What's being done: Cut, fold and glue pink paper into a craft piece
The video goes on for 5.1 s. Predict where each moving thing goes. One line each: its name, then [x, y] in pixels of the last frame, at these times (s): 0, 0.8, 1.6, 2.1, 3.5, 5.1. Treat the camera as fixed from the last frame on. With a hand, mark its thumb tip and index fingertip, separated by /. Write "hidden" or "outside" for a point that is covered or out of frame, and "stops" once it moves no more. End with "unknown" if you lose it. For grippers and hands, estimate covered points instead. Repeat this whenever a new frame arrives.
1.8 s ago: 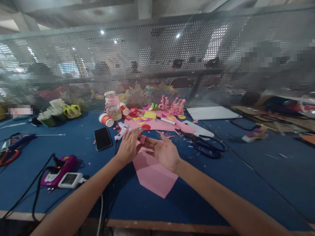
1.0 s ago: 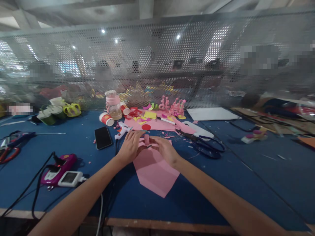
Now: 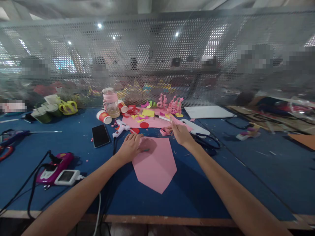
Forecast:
white hot glue gun: [120, 127] [120, 127] [120, 127] [122, 126] [121, 122] [162, 126]
left hand: [146, 148]/[143, 137] [137, 144]/[138, 144] [139, 143]/[136, 140] [125, 132]/[121, 126] [123, 130]/[118, 124] unknown
right hand: [171, 120]/[165, 132] [155, 136]/[152, 136] [148, 144]/[152, 142] [148, 144]/[152, 143] [147, 143]/[152, 141] [159, 127]/[159, 128]

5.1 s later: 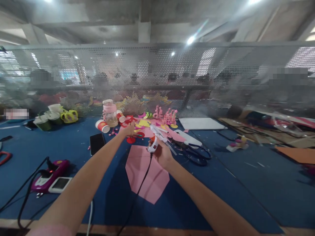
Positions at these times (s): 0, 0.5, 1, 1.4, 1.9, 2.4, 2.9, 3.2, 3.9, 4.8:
yellow paper offcut: [137, 125] [136, 125] [135, 129] [133, 134] [129, 138] stops
right hand: [155, 137]/[155, 138] [156, 137]/[154, 139] [157, 135]/[156, 143] [155, 139]/[154, 149] [151, 144]/[153, 155] [150, 144]/[153, 154] [148, 145]/[154, 153] [148, 144]/[154, 154] [147, 148]/[150, 154] [150, 145]/[153, 155]

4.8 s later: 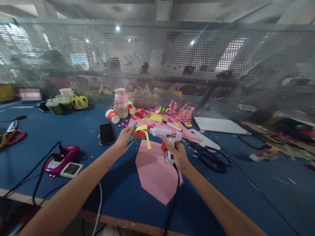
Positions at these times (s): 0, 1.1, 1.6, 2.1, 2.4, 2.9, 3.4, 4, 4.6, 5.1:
white hot glue gun: [167, 136] [171, 134] [176, 135] [182, 130] [183, 130] [179, 135] [173, 136] [170, 140] [166, 143] [168, 141]
yellow paper offcut: [143, 130] [140, 129] [141, 125] [147, 115] [144, 116] [146, 119] stops
left hand: [136, 125]/[133, 133] [133, 125]/[131, 133] [131, 124]/[130, 127] [143, 108]/[142, 109] [141, 110]/[139, 109] unknown
right hand: [165, 141]/[166, 152] [168, 135]/[170, 147] [178, 131]/[178, 140] [185, 129]/[179, 130] [186, 127]/[180, 130] [178, 130]/[177, 134] [169, 138]/[168, 139] [164, 141]/[161, 151] [159, 146]/[160, 153] [164, 141]/[162, 150]

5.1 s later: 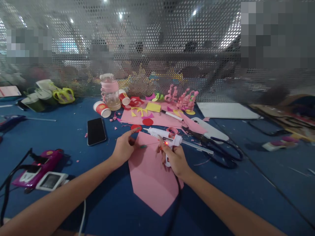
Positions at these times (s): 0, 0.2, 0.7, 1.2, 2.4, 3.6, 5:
large pink polygon paper sheet: [155, 174] [155, 174] [154, 175] [155, 175] [155, 175] [155, 175] [154, 165]
white hot glue gun: [165, 138] [166, 137] [163, 139] [163, 138] [163, 139] [162, 139] [120, 124]
left hand: [139, 145]/[139, 130] [139, 144]/[136, 132] [136, 146]/[139, 142] [136, 145]/[138, 142] [136, 145]/[138, 142] [136, 145]/[138, 142] [64, 105]/[71, 106]
right hand: [160, 139]/[158, 148] [160, 138]/[159, 149] [156, 141]/[157, 151] [155, 140]/[158, 153] [155, 141]/[157, 152] [154, 142]/[157, 153] [118, 130]/[122, 123]

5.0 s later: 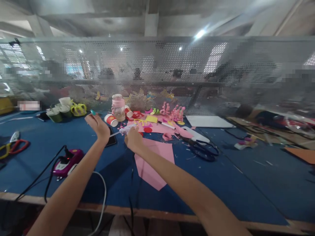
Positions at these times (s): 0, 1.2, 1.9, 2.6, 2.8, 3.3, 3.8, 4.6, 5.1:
large pink polygon paper sheet: [156, 163] [155, 165] [156, 166] [154, 168] [150, 174] [148, 176] stops
left hand: [93, 114]/[97, 115] [145, 153]/[137, 138] [140, 151]/[140, 143] [143, 151]/[143, 140] [145, 153]/[148, 145] [150, 149]/[150, 144] [152, 148]/[152, 143] stops
right hand: [126, 134]/[129, 130] [148, 147]/[151, 148] [145, 155]/[147, 151] [158, 142]/[156, 146] [158, 141]/[159, 146] [160, 139]/[160, 144] [157, 137]/[160, 137] [156, 137]/[157, 137] [155, 138]/[156, 137]

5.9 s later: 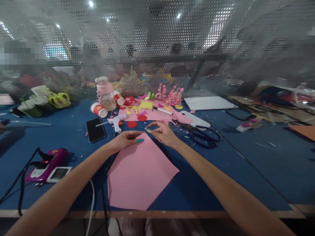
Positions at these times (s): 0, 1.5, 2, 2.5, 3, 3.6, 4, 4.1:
large pink polygon paper sheet: [140, 173] [139, 170] [140, 169] [143, 168] [142, 172] [140, 173] [141, 166] [141, 166]
left hand: [143, 141]/[146, 133] [142, 139]/[143, 131] [142, 139]/[141, 130] [141, 138]/[142, 128] [141, 139]/[144, 130] [141, 140]/[144, 133] [133, 125]/[134, 118] [134, 127]/[136, 122]
right hand: [148, 130]/[148, 127] [152, 125]/[155, 135] [160, 117]/[158, 128] [151, 129]/[156, 134] [153, 131]/[157, 135] [153, 133]/[157, 136] [154, 129]/[157, 134] [151, 130]/[156, 136]

